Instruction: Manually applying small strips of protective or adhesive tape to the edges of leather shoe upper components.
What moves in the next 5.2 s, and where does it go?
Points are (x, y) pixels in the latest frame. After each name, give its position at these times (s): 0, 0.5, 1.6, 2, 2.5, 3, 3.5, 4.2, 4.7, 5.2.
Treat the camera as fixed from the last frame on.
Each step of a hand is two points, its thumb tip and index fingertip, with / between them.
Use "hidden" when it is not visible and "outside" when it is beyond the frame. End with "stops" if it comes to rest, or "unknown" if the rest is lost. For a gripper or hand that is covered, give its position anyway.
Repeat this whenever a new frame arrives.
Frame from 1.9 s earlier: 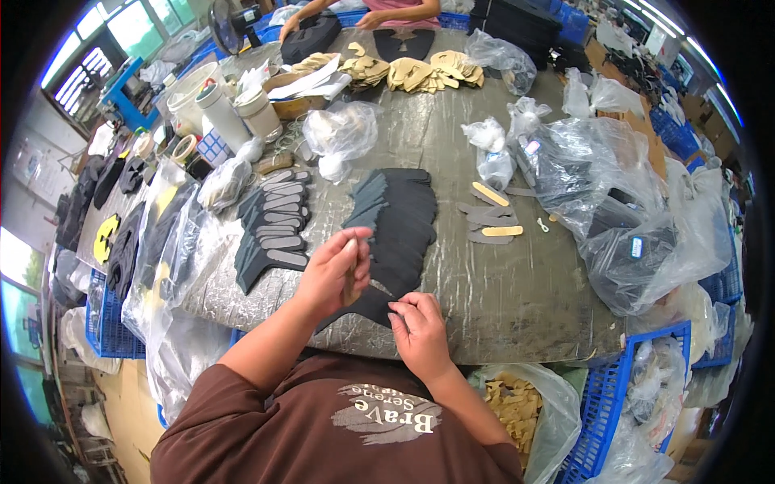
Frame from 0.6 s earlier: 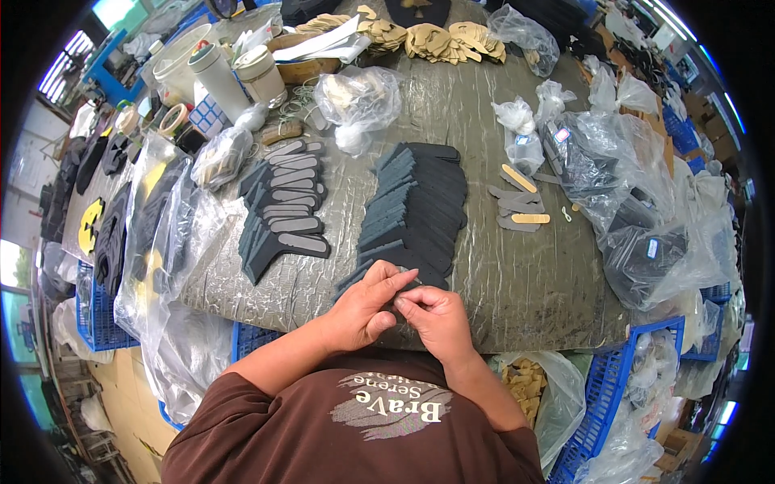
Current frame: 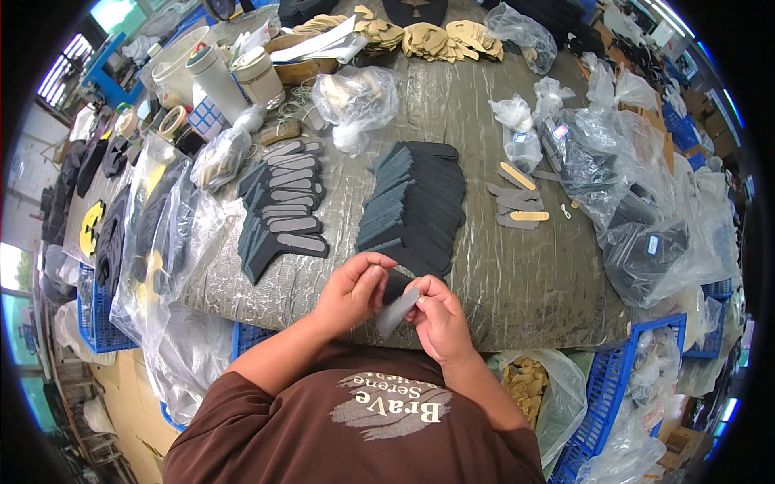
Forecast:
grey adhesive strip: (397, 311) (391, 284) (403, 300) (341, 252) (303, 236) stops
black V-shaped leather piece: (395, 286) (395, 286) (394, 286) (319, 262) (278, 249) stops
black V-shaped leather piece: (400, 257) (400, 257) (400, 257) (372, 279) (351, 294) stops
left hand: (389, 282)/(398, 270) (364, 277)/(360, 277) (380, 290)/(375, 285) (311, 263)/(307, 252) (416, 347)/(416, 273) (418, 354)/(420, 279) (403, 359)/(415, 277) (406, 364)/(418, 280) stops
right hand: (413, 300)/(407, 298) (457, 310)/(460, 306) (420, 327)/(420, 323) (413, 309)/(417, 293) (397, 316)/(393, 311) (398, 322)/(394, 319) (394, 320)/(387, 318) stops

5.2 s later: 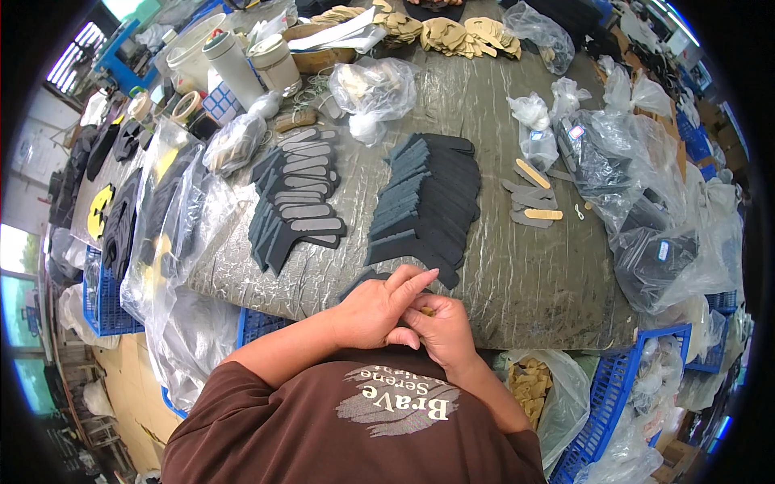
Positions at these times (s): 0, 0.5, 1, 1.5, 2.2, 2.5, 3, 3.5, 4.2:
grey adhesive strip: hidden hidden (412, 329) (388, 283) (398, 299) (399, 297) (391, 290) (307, 235) (307, 235)
black V-shaped leather piece: (364, 280) (364, 280) (364, 280) (364, 280) (389, 284) (390, 284) (380, 284) (281, 247) (281, 247)
black V-shaped leather piece: (407, 246) (407, 246) (407, 246) (407, 246) (407, 246) (407, 246) (407, 246) (385, 289) (358, 290)
left hand: (417, 357)/(430, 269) (413, 358)/(432, 276) (407, 304)/(416, 288) (359, 281)/(356, 275) (374, 294)/(369, 295) (375, 292)/(371, 291) (361, 283)/(356, 280) (382, 306)/(369, 249) (422, 353)/(428, 278)
right hand: (400, 310)/(395, 311) (398, 313)/(397, 312) (421, 305)/(414, 302) (477, 298)/(478, 298) (420, 326)/(418, 318) (419, 326)/(418, 319) (420, 321)/(423, 310) (407, 306)/(406, 300) (402, 315)/(399, 314)

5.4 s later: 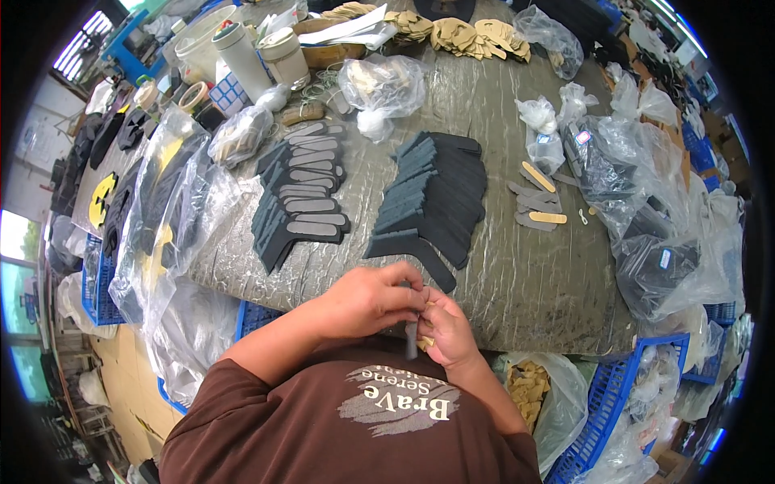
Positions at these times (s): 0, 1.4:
grey adhesive strip: (412, 339) (399, 293)
left hand: (410, 315)/(420, 299) (374, 289)/(370, 287)
right hand: (420, 303)/(416, 300) (423, 320)/(419, 311)

